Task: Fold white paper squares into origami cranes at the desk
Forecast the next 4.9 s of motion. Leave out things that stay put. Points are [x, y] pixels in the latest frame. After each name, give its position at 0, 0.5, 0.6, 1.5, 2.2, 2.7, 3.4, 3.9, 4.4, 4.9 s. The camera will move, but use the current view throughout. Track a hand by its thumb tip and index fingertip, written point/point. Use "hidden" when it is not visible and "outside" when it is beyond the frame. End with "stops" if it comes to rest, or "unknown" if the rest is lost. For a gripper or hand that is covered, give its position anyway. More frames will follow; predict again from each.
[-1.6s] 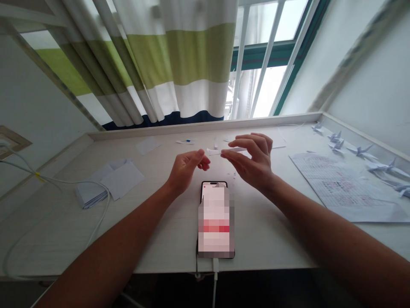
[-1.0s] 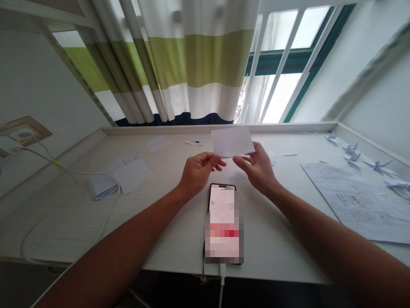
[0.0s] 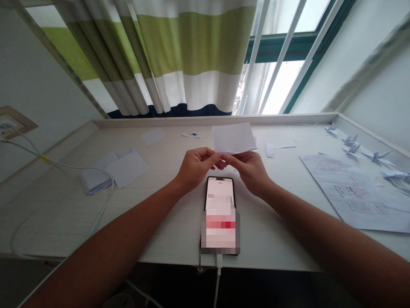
white paper sheet: [233, 139] [231, 133] [230, 134] [215, 125] [229, 135] [229, 138] [228, 137] [224, 138] [222, 135] [213, 129]
left hand: [226, 152]/[221, 160] [224, 150]/[221, 157] [223, 149]/[220, 157] [210, 139]/[207, 147] [224, 154]/[220, 156] [224, 153]/[223, 161] [223, 153]/[222, 161] [222, 151]/[221, 160] [219, 151]/[218, 157] [213, 143]/[212, 149]
right hand: [220, 154]/[217, 155] [231, 145]/[230, 150] [231, 145]/[230, 149] [254, 130]/[245, 134] [230, 149]/[226, 153] [222, 157]/[221, 157] [222, 155]/[219, 160] [239, 143]/[239, 151] [228, 152]/[224, 155] [245, 135]/[245, 140]

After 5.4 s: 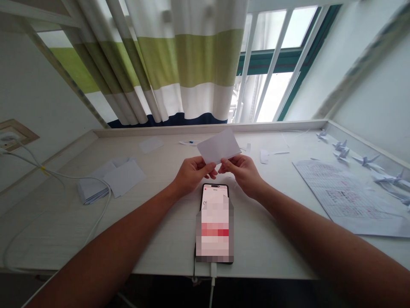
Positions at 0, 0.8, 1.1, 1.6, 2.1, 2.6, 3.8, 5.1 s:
white paper sheet: [218, 147] [217, 146] [216, 144] [217, 146] [216, 142] [213, 150] [216, 167] [219, 171]
left hand: [219, 163]/[215, 169] [220, 162]/[215, 166] [219, 161]/[215, 163] [217, 160]/[214, 166] [218, 159]/[215, 166] [211, 158]/[208, 166] [210, 153]/[207, 154] [212, 161]/[211, 159]
right hand: [221, 159]/[220, 163] [227, 152]/[228, 157] [230, 150]/[231, 154] [225, 154]/[223, 155] [235, 144]/[235, 151] [222, 160]/[221, 155] [224, 153]/[225, 154] [222, 159]/[228, 156]

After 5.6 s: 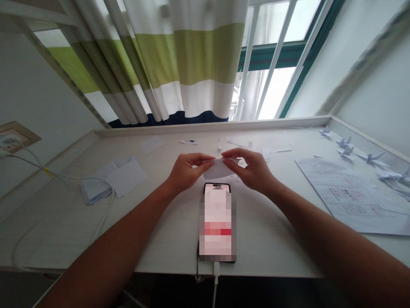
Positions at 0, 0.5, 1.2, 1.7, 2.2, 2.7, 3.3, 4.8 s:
white paper sheet: [218, 169] [218, 168] [218, 166] [218, 165] [223, 164] [217, 166] [214, 161] [217, 187]
left hand: [215, 163]/[216, 159] [214, 161]/[215, 158] [217, 163]/[216, 159] [214, 160]/[213, 157] [209, 157]/[211, 156] [215, 163]/[215, 164] [208, 156]/[206, 159] [222, 171]/[216, 169]
right hand: [222, 162]/[221, 157] [223, 159]/[223, 160] [223, 161]/[222, 161] [227, 157]/[224, 159] [232, 151]/[231, 155] [221, 162]/[218, 167] [237, 148]/[234, 152] [218, 163]/[220, 172]

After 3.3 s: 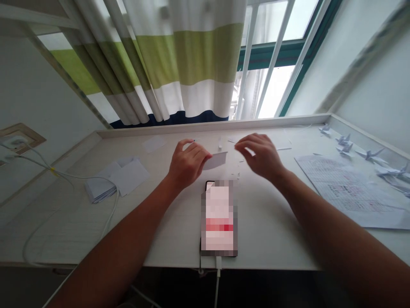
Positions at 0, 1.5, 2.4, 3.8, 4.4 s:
white paper sheet: [215, 160] [218, 184] [209, 193] [217, 195] [214, 197]
left hand: [209, 154]/[207, 158] [222, 169]/[217, 167] [221, 171]/[216, 173] [224, 167]/[217, 173] [221, 167]/[217, 174]
right hand: [238, 147]/[234, 151] [219, 161]/[221, 170] [216, 169]/[219, 176] [221, 167]/[225, 175] [220, 165]/[223, 174]

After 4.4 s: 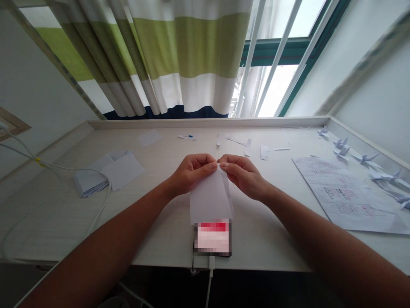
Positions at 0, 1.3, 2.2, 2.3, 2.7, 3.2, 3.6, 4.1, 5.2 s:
white paper sheet: [211, 196] [208, 193] [207, 190] [207, 192] [209, 193] [205, 187] [207, 187] stops
left hand: [219, 165]/[214, 172] [220, 165]/[212, 171] [219, 172]/[215, 176] [219, 172]/[215, 176] [219, 170]/[214, 174] [217, 167]/[211, 172] [217, 172]/[212, 174] [219, 177]/[218, 178] [218, 177]/[216, 175]
right hand: [218, 162]/[221, 172] [220, 157]/[224, 172] [215, 167]/[223, 179] [215, 166]/[223, 178] [216, 164]/[222, 177] [214, 164]/[220, 177] [214, 168]/[224, 180] [214, 168]/[222, 181] [214, 167]/[220, 180]

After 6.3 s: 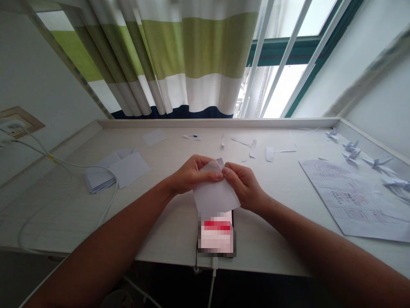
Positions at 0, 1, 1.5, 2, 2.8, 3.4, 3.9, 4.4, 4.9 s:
white paper sheet: [215, 189] [214, 168] [215, 168] [212, 164] [215, 172] [216, 170] [209, 163] [214, 151] [215, 153]
left hand: [224, 176]/[219, 178] [223, 165]/[222, 159] [228, 165]/[226, 161] [225, 162]/[221, 159] [228, 171]/[225, 167] [229, 168]/[227, 163] [223, 161]/[217, 159] [226, 162]/[226, 158] [216, 157]/[228, 161]
right hand: [218, 167]/[228, 182] [227, 162]/[232, 174] [228, 162]/[233, 176] [226, 161]/[226, 174] [226, 168]/[230, 180] [230, 163]/[232, 177] [222, 169]/[226, 177] [228, 157]/[228, 166] [228, 160]/[233, 172]

